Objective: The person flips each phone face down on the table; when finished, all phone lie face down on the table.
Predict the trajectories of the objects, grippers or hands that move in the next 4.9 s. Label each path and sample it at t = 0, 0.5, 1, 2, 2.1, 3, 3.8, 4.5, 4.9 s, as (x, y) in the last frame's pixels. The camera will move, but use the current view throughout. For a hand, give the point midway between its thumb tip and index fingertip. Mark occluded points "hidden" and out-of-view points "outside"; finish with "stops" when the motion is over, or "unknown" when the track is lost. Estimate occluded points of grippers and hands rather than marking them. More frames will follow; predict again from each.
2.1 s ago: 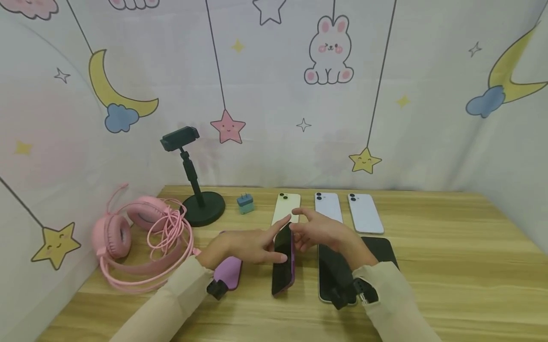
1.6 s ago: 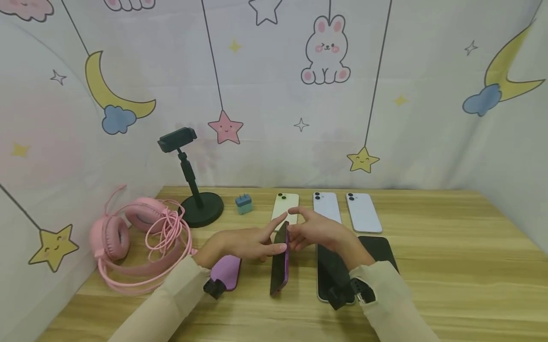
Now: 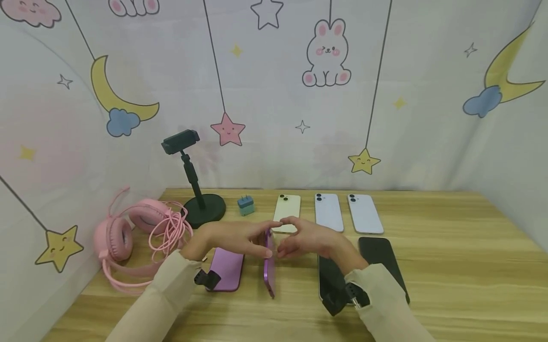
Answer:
left hand: (273, 238) (268, 243) (266, 248) (271, 251) (273, 249) (312, 252) (327, 260) (325, 266) (328, 262)
right hand: (275, 233) (275, 236) (278, 235) (287, 238) (290, 237) (334, 242) (335, 239) stops

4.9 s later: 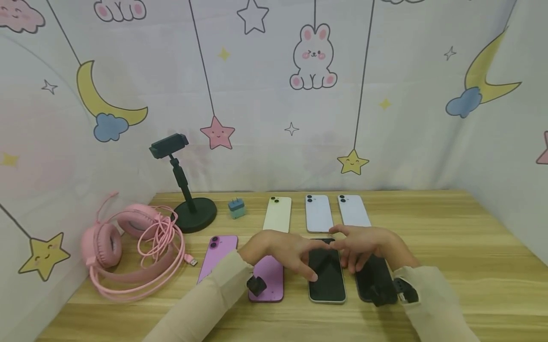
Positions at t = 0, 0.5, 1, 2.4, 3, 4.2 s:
left hand: (317, 262) (322, 252) (325, 245) (312, 247) (310, 255) (320, 260)
right hand: (323, 237) (321, 227) (320, 222) (317, 232) (323, 231) (328, 230)

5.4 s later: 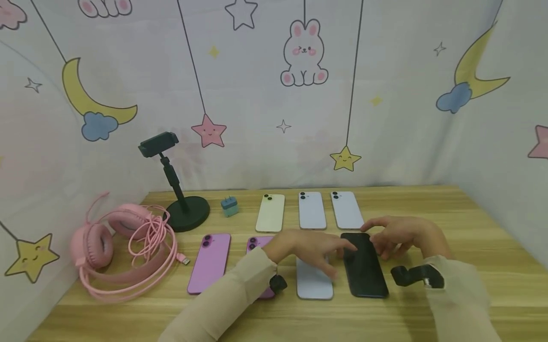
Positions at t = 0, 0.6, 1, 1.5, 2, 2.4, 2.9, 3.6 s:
blue phone: (364, 265) (364, 265) (365, 262) (363, 257) (360, 257) (358, 257) (350, 258) (358, 267)
left hand: (341, 259) (343, 263) (342, 265) (348, 248) (348, 244) (348, 245) (341, 247) (340, 261)
right hand: (361, 235) (360, 234) (358, 230) (352, 221) (348, 222) (345, 225) (344, 231) (357, 235)

